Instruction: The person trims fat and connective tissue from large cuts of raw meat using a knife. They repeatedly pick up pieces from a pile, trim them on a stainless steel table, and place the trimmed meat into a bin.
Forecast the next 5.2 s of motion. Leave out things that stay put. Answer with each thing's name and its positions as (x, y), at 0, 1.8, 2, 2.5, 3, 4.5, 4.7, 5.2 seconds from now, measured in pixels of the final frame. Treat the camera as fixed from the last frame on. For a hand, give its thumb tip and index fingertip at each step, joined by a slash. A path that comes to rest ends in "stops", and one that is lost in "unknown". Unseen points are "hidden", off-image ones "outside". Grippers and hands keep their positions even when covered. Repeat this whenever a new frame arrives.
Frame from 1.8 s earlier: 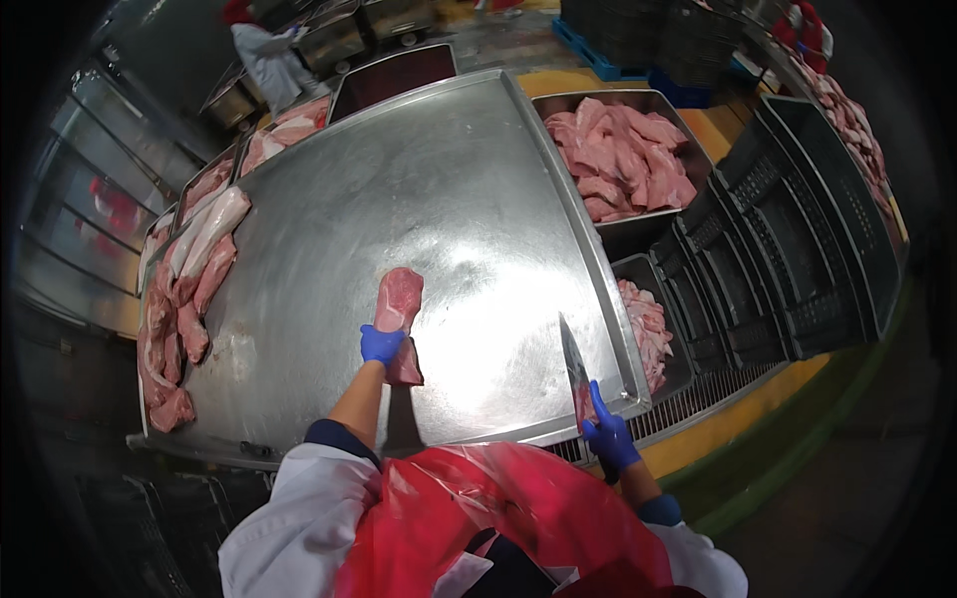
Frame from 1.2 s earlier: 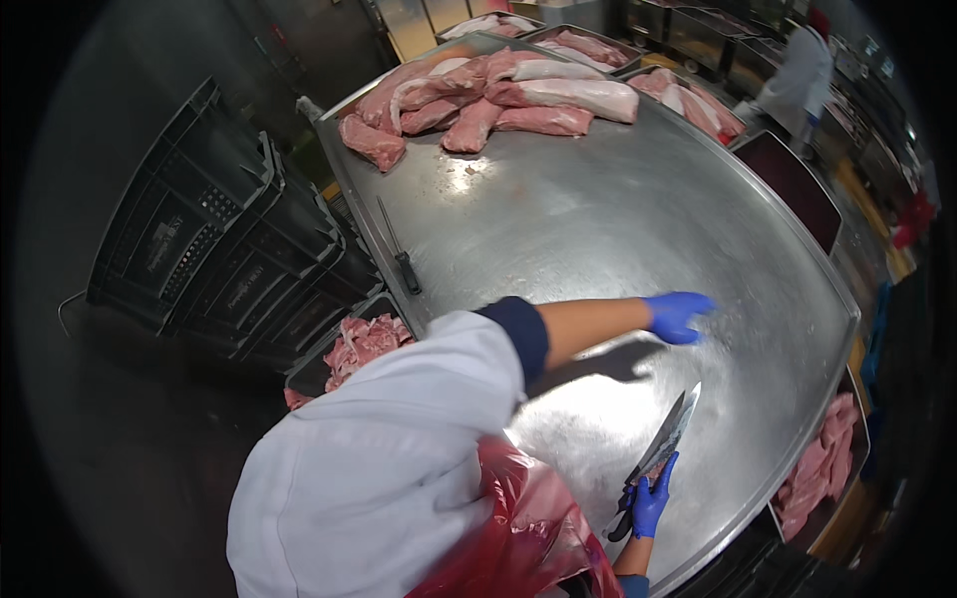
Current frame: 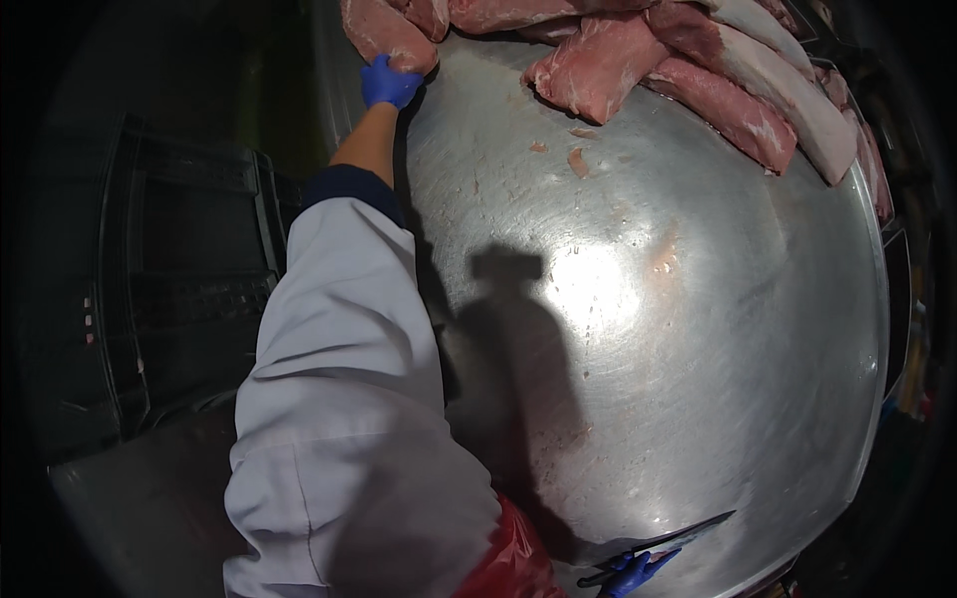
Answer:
large black-handled knife: (655, 547) outside outside (678, 570) (775, 455) (654, 511) (662, 503) (630, 516)
long pork loin with fat cap: (380, 24) (668, 522) (651, 468) (653, 438) (652, 458) stops
left hand: (417, 74)/(388, 55) (705, 502)/(733, 465) (735, 438)/(754, 392) (758, 412)/(780, 368) unknown
right hand: (645, 553)/(677, 550) outside outside (661, 575)/(685, 570) (767, 465)/(795, 442) (661, 510)/(699, 494) (665, 506)/(702, 487) (632, 518)/(672, 500)

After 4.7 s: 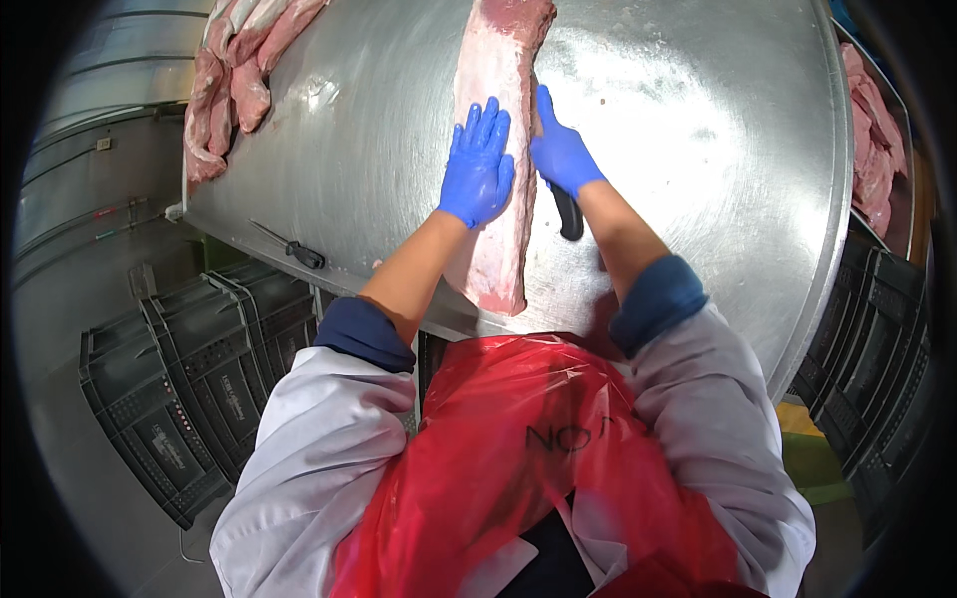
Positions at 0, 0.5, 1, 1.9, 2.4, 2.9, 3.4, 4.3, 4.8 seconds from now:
large black-handled knife: (538, 149) (530, 190) (539, 386) (764, 375) (753, 291) (592, 156) (537, 329) (590, 155) (642, 93)
long pork loin with fat cap: (495, 149) (495, 149) (495, 149) (592, 52) (573, 167) (573, 167) (573, 167) (573, 167) (524, 203)
long narrow strip of meat: hidden hidden hidden hidden (611, 245) (532, 249) (452, 244) (274, 409) hidden
left hand: (506, 162)/(499, 116) (498, 216)/(494, 169) (509, 199)/(492, 150) (543, 104)/(599, 58) (540, 302)/(550, 272) (457, 281)/(455, 267) (413, 258)/(426, 237) (239, 440)/(231, 418) (433, 297)/(411, 262)
right hand: (538, 147)/(547, 98) (527, 188)/(534, 136) (550, 406)/(552, 359) (745, 402)/(785, 359) (743, 319)/(777, 267) (588, 173)/(582, 110) (502, 309)/(496, 256) (600, 189)/(578, 117) (645, 114)/(640, 56)

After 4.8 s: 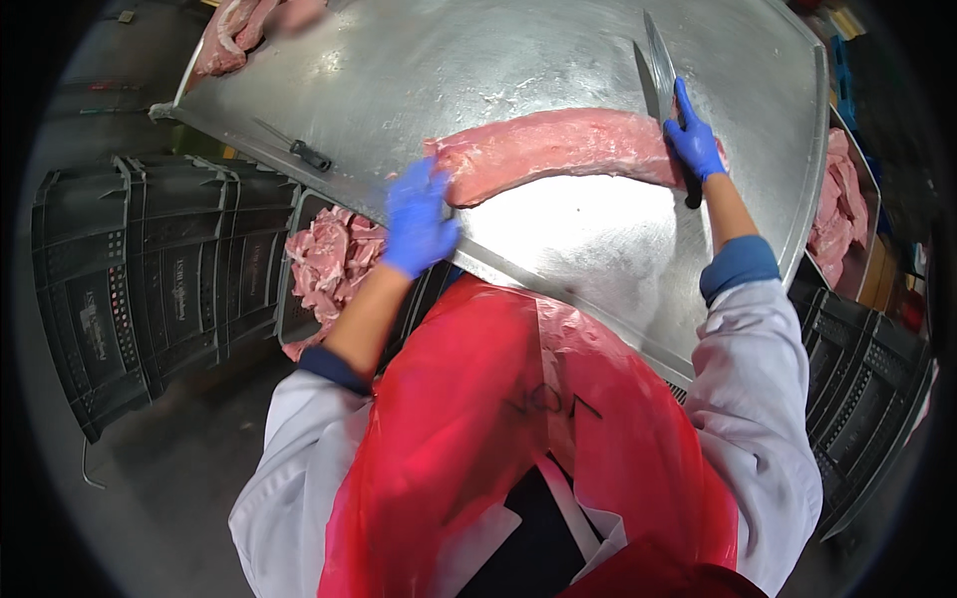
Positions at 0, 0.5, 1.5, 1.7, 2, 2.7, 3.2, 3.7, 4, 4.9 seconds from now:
large black-handled knife: (671, 108) (665, 185) (615, 178) (629, 259) (687, 259) (589, 193) (605, 267) (610, 303) (577, 302) (711, 297)
long pork loin with fat cap: (576, 144) (559, 169) (559, 169) (559, 169) (559, 169) (559, 169) (559, 169) (559, 169) (559, 169) (544, 165)
small thin meat trimming: hidden hidden hidden hidden hidden (574, 176) (547, 172) (499, 210) (484, 204) hidden
left hand: (442, 217)/(437, 175) (531, 181)/(529, 142) (471, 175)/(462, 148) (489, 164)/(483, 142) (602, 186)/(589, 186) (574, 175)/(572, 184) (549, 159)/(550, 165) (491, 200)/(492, 195) (467, 194)/(467, 192) (477, 214)/(515, 185)
right hand: (669, 122)/(679, 81) (656, 200)/(679, 156) (624, 195)/(616, 143) (638, 276)/(636, 220) (683, 303)/(701, 240) (606, 221)/(594, 172) (608, 279)/(598, 225) (641, 326)/(607, 271) (615, 317)/(577, 271) (704, 322)/(727, 274)

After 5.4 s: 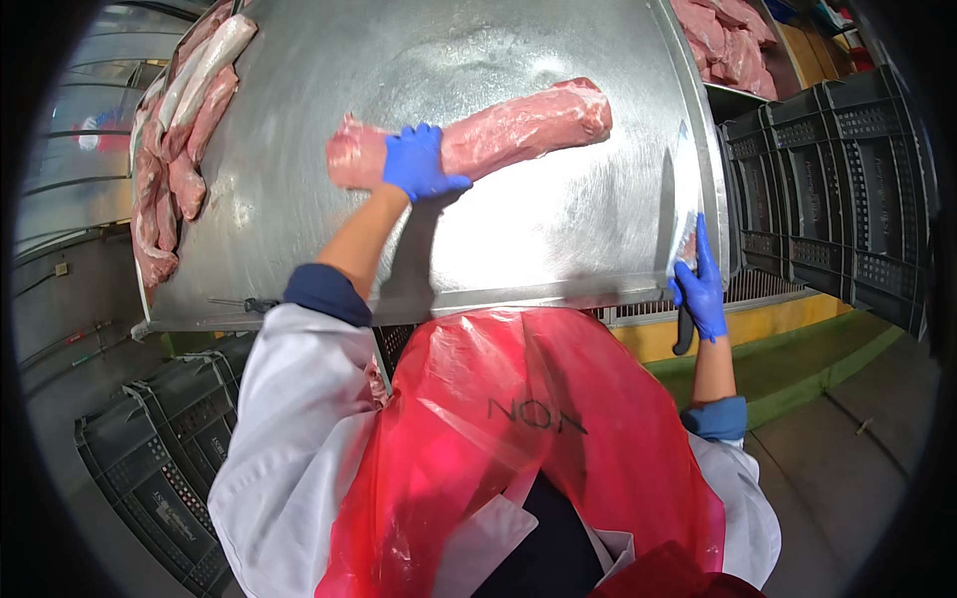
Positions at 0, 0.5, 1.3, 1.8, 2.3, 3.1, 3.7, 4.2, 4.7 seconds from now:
large black-handled knife: (688, 247) (638, 140) (570, 162) (611, 123) (597, 163) (455, 219) (608, 156) (613, 152) (703, 213)
long pork loin with fat cap: (476, 142) (503, 199) (506, 177) (485, 171) (438, 184) (438, 184) (438, 184) (455, 163) (438, 174)
small fatty meat scrap: hidden hidden (569, 78) (626, 111) (624, 123) (664, 112) (332, 366) hidden hidden
left hand: (471, 182)/(435, 137) (554, 139)/(551, 114) (571, 81)/(570, 82) (631, 126)/(635, 120) (685, 141)/(689, 137) (656, 129)/(656, 121) (348, 355)/(336, 347) (455, 193)/(447, 163) (388, 191)/(394, 177)
right hand: (677, 265)/(697, 214) (625, 148)/(659, 122) (558, 163)/(585, 122) (587, 159)/(595, 147) (590, 188)/(603, 171) (466, 230)/(464, 182) (606, 172)/(621, 129) (608, 172)/(629, 134) (691, 223)/(721, 195)

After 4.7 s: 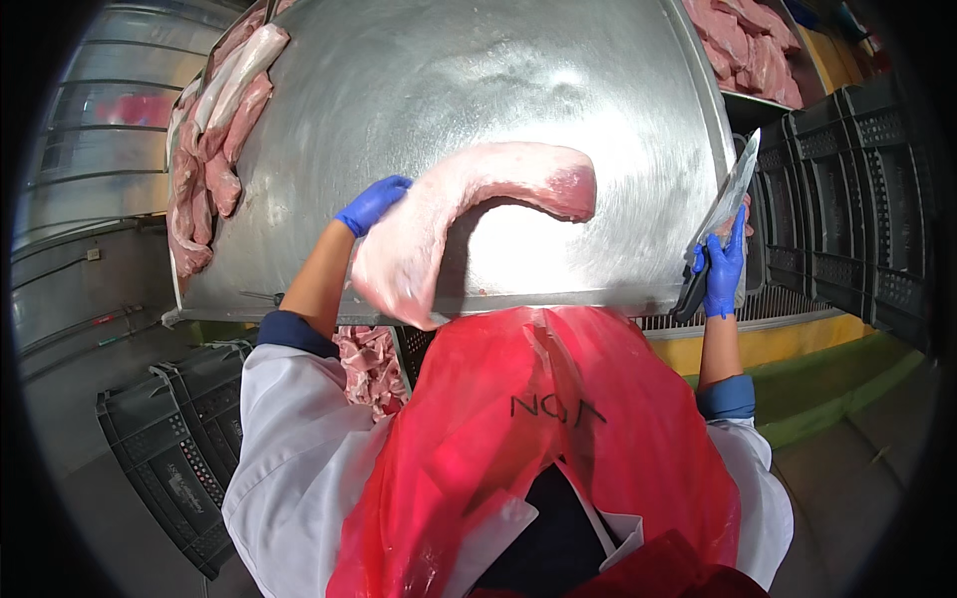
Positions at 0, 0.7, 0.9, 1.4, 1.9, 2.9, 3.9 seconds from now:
large black-handled knife: (721, 227) (628, 193) (582, 170) (531, 197) (519, 184) (531, 143) (466, 212)
long pork loin with fat cap: (456, 182) (456, 200) (448, 192) (448, 196) (450, 198) (436, 188) (439, 182)
left hand: (414, 196)/(421, 183) (522, 201)/(518, 194) (505, 167)/(503, 166) (505, 169)/(498, 172) (504, 162)/(499, 161) (464, 193)/(455, 178) (497, 182)/(485, 173)
right hand: (708, 237)/(739, 209) (623, 219)/(643, 173) (583, 196)/(595, 148) (536, 217)/(535, 169) (514, 194)/(527, 153) (532, 146)/(525, 102) (477, 249)/(486, 211)

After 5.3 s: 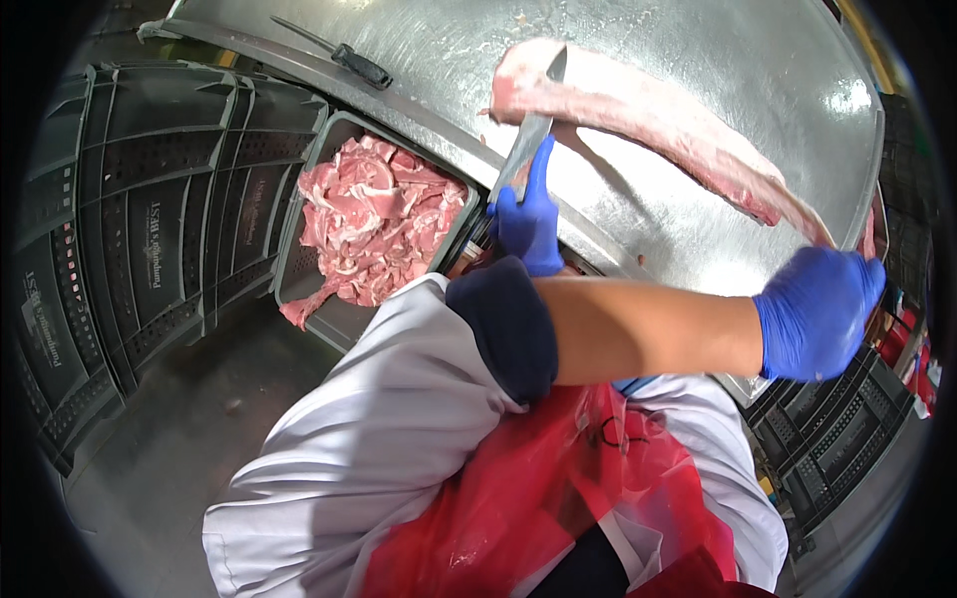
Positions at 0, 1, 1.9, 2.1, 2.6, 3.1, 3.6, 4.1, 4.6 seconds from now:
large black-handled knife: (516, 161) (691, 224) (768, 199) (770, 183) (721, 259) (780, 207) (758, 176) (740, 203) (735, 207)
long pork loin with fat cap: (643, 117) (643, 117) (673, 148) (676, 150) (685, 151) (701, 148) (710, 160) (720, 165) (720, 165)
long strip of fat and membrane: (718, 157) (897, 459) hidden hidden hidden hidden hidden hidden hidden
right hand: (518, 158)/(544, 122) (681, 247)/(714, 202) (763, 201)/(795, 184) (765, 195)/(791, 173) (714, 275)/(745, 248) (767, 216)/(795, 205) (748, 191)/(768, 164) (734, 222)/(752, 180) (732, 217)/(746, 177)

